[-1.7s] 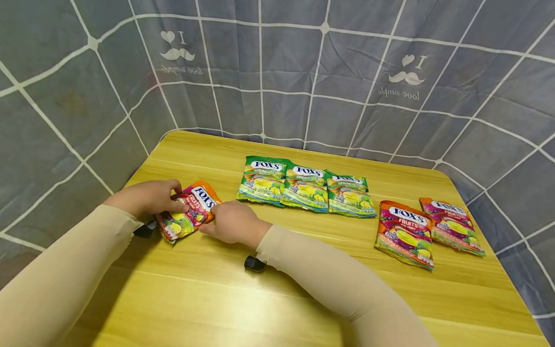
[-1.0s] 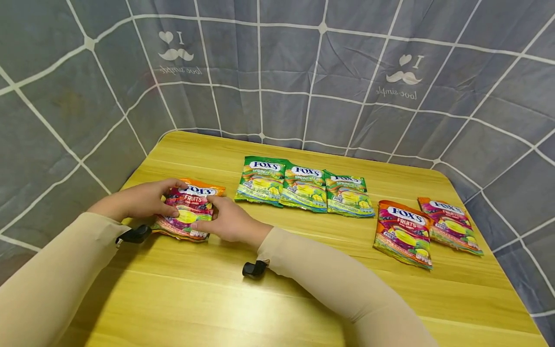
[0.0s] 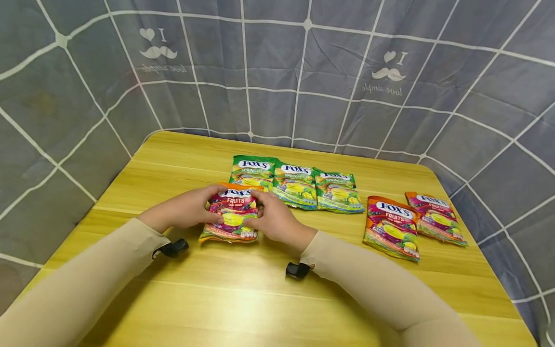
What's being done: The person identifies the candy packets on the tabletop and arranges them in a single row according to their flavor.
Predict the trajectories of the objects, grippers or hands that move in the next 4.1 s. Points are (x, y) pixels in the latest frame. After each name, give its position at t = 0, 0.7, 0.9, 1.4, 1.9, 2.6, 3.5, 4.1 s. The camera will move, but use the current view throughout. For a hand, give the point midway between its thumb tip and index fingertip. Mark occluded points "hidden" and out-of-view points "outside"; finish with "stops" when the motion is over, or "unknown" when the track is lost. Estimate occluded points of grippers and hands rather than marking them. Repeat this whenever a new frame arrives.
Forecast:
orange Fox's Fruits candy packet: (233, 213) (245, 220) stops
left hand: (223, 204) (235, 211) (233, 214) stops
right hand: (242, 206) (256, 216) (256, 221) stops

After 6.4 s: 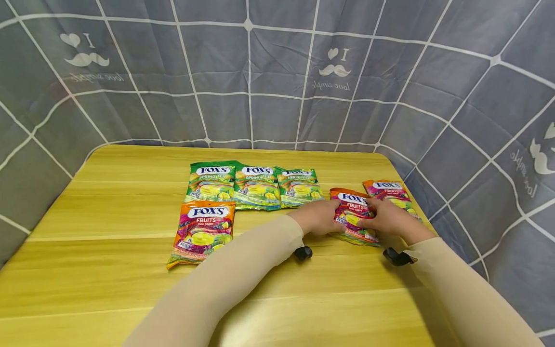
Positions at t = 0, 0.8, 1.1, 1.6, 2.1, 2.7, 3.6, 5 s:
orange Fox's Fruits candy packet: (355, 216) (354, 215) (353, 215) (355, 216) (363, 213) (312, 208) (256, 226) (256, 229)
left hand: (341, 214) (340, 215) (340, 215) (342, 215) (350, 212) (297, 203) (242, 219) (240, 225)
right hand: (358, 212) (358, 218) (358, 218) (360, 218) (367, 210) (321, 203) (266, 217) (267, 225)

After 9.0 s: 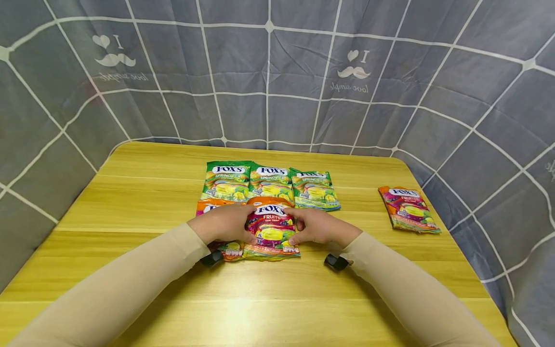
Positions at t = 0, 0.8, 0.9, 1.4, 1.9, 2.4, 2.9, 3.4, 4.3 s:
orange Fox's Fruits candy packet: (408, 209) (408, 209) (408, 209) (411, 207) (408, 212) (404, 216) (398, 204) (356, 204) (324, 224)
left hand: (255, 224) (319, 196) (331, 196) (373, 211) (381, 215) (389, 218) (376, 198) (337, 191) (306, 216)
right hand: (282, 226) (372, 183) (388, 184) (419, 201) (410, 207) (402, 212) (393, 197) (357, 195) (328, 217)

